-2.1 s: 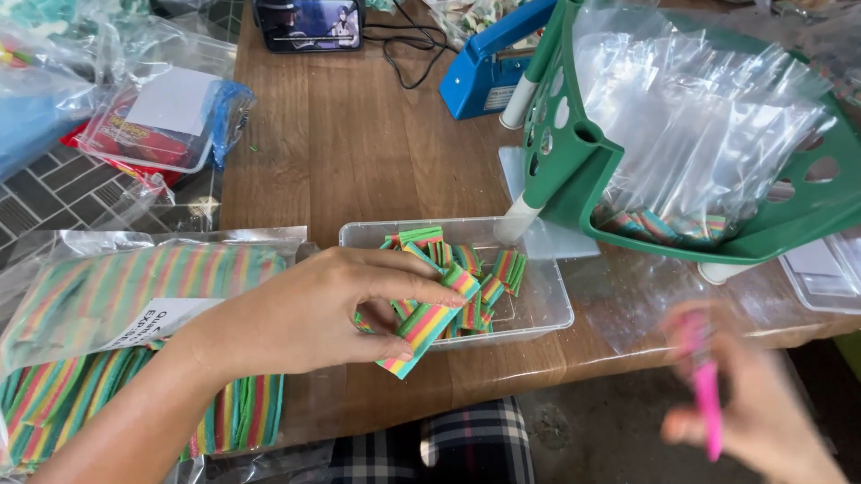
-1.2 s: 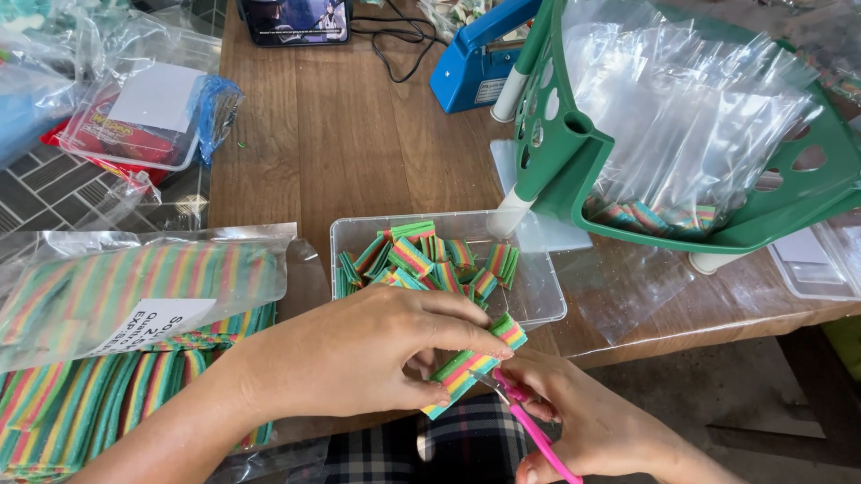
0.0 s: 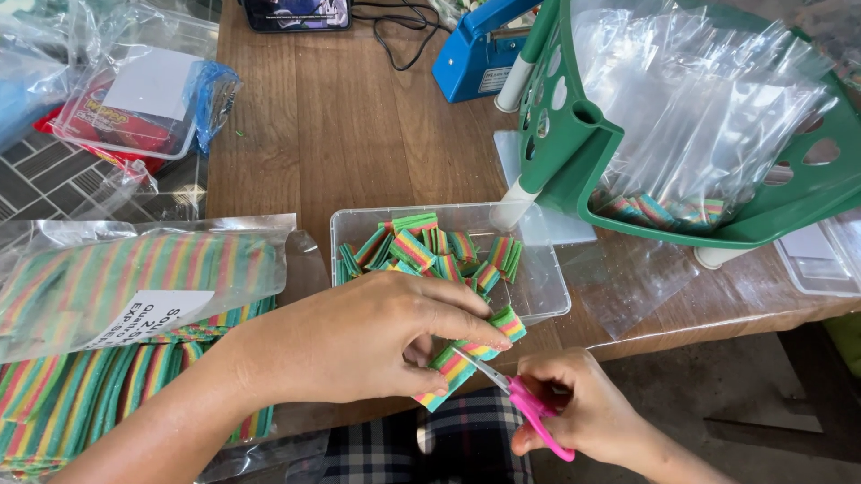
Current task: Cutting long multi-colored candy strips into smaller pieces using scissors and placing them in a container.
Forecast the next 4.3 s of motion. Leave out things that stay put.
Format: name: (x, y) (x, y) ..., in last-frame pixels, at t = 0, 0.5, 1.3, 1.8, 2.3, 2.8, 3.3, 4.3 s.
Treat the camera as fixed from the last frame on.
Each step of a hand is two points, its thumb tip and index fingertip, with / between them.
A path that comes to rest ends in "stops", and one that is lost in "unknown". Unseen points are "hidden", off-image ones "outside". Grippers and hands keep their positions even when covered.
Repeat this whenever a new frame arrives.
pink-handled scissors: (513, 389) (595, 359) (602, 283) stops
small bunch of rainbow candy strips: (467, 358) (452, 276) hidden hidden hidden hidden hidden hidden
thick stack of rainbow candy strips: (30, 403) (30, 403) (30, 403) (30, 403) (30, 401) (20, 410) (143, 413) (157, 420)
left hand: (436, 378)/(506, 353) (406, 274)/(448, 283) (74, 480)/(64, 404) (55, 460)/(50, 378) (25, 401)/(38, 382) (36, 420)/outside (131, 390)/(86, 358) (165, 393)/(184, 351)
right hand: (496, 451)/(547, 418) (588, 419)/(572, 361) (617, 319)/(630, 299) (601, 338)/(610, 318) (604, 348)/(610, 331) (601, 352)/(605, 335) (599, 363)/(603, 343) (406, 480)/(390, 465)

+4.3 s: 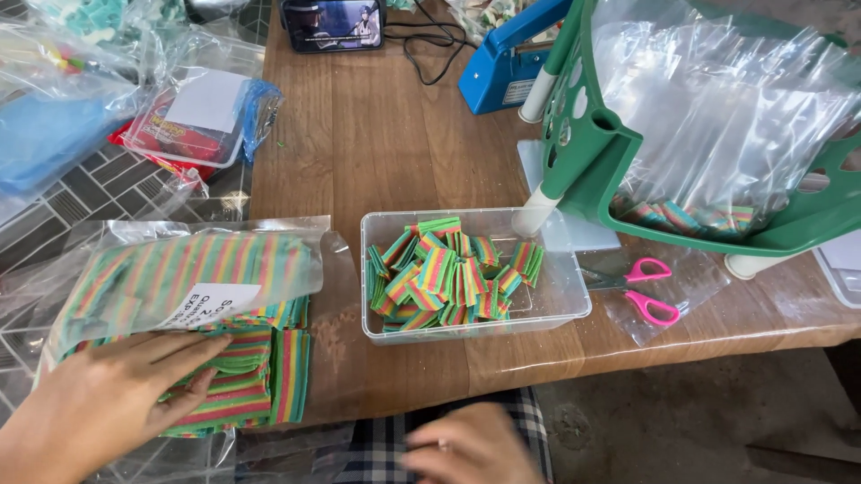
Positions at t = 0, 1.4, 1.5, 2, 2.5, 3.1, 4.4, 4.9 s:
small bunch of rainbow candy strips: (231, 352) (363, 377) (389, 385) (429, 408) (419, 428) (447, 410) (453, 454) (414, 433)
left hand: (207, 378)/(224, 340) (372, 395)/(348, 389) (401, 408)/(379, 397) (424, 425)/(420, 398) (407, 401)/(407, 405) (439, 426)/(434, 420) (441, 432)/(450, 412) (367, 388)/(365, 377)
right hand: (425, 469)/(409, 454) (380, 383)/(388, 335) (404, 378)/(405, 346) (447, 405)/(417, 390) (467, 459)/(455, 459) (447, 414)/(454, 414) (459, 436)/(459, 440) (521, 405)/(570, 474)

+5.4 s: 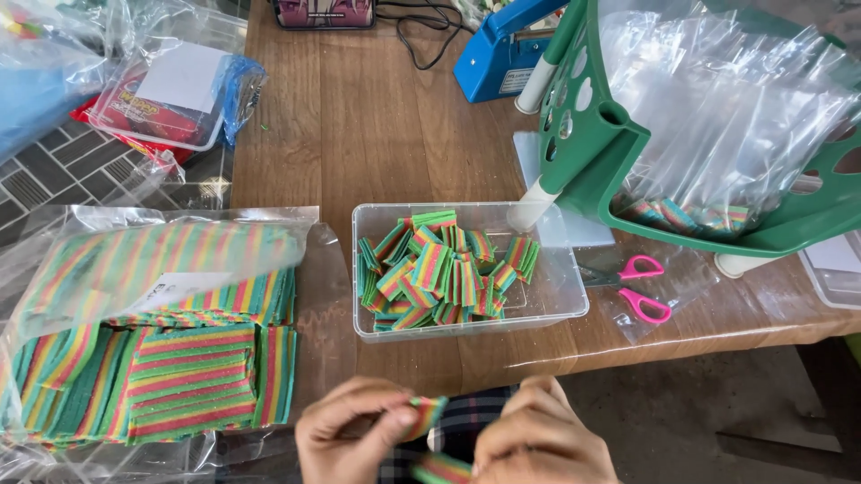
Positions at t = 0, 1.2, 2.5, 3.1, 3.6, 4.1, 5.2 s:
pink-handled scissors: (619, 282) (619, 282) (631, 287) (546, 395) (544, 384) (546, 377) (630, 299)
small bunch of rainbow candy strips: (428, 433) (465, 443) (451, 347) (516, 355) (528, 352) (518, 345) (457, 270)
left hand: (414, 411)/(407, 394) (471, 451)/(456, 429) (430, 374)/(483, 332) (478, 373)/(561, 349) (504, 376)/(566, 345) (489, 368)/(562, 336) (343, 312)/(377, 277)
right hand: (473, 462)/outside (476, 451)/(471, 398) (653, 318)/(662, 287) (577, 450)/(569, 408) (559, 472)/(554, 395) (549, 457)/(583, 393) (639, 334)/(648, 293)

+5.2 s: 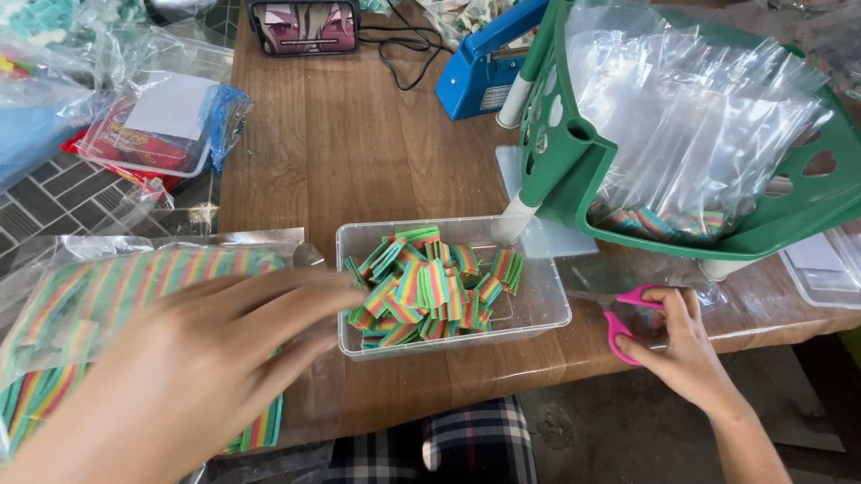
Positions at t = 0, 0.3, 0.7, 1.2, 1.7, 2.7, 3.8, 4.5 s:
pink-handled scissors: (611, 307) (592, 300) stops
small bunch of rainbow candy strips: hidden hidden hidden (198, 374) (197, 370) (176, 362) (344, 389) (417, 412)
left hand: (319, 334)/(350, 299) (131, 463)/(150, 404) (159, 435)/(164, 380) (169, 395)/(186, 354) (168, 400)/(197, 347) (171, 372)/(169, 357) (344, 404)/(339, 382) (400, 405)/(400, 401)
right hand: (623, 341)/(629, 300) (623, 316)/(633, 282) (584, 347)/(591, 318) (565, 364)/(564, 340) (549, 372)/(545, 351) (229, 449)/(205, 405) (369, 399)/(373, 353) (419, 402)/(417, 392)

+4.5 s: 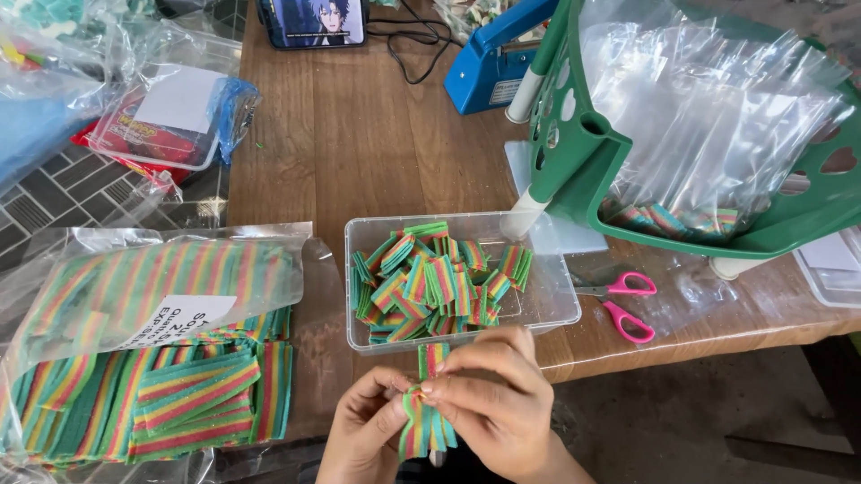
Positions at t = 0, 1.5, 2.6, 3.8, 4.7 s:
small bunch of rainbow candy strips: (426, 403) (442, 407) (445, 417) (468, 444) (474, 464)
left hand: (409, 397)/(409, 392) (430, 426)/(419, 390) (439, 426)/(433, 419) (451, 441)/(448, 431) outside/(461, 459)
right hand: (430, 392)/(428, 383) (452, 424)/(467, 413) (440, 424)/(454, 397) (464, 459)/(494, 457) (474, 465)/(493, 453)

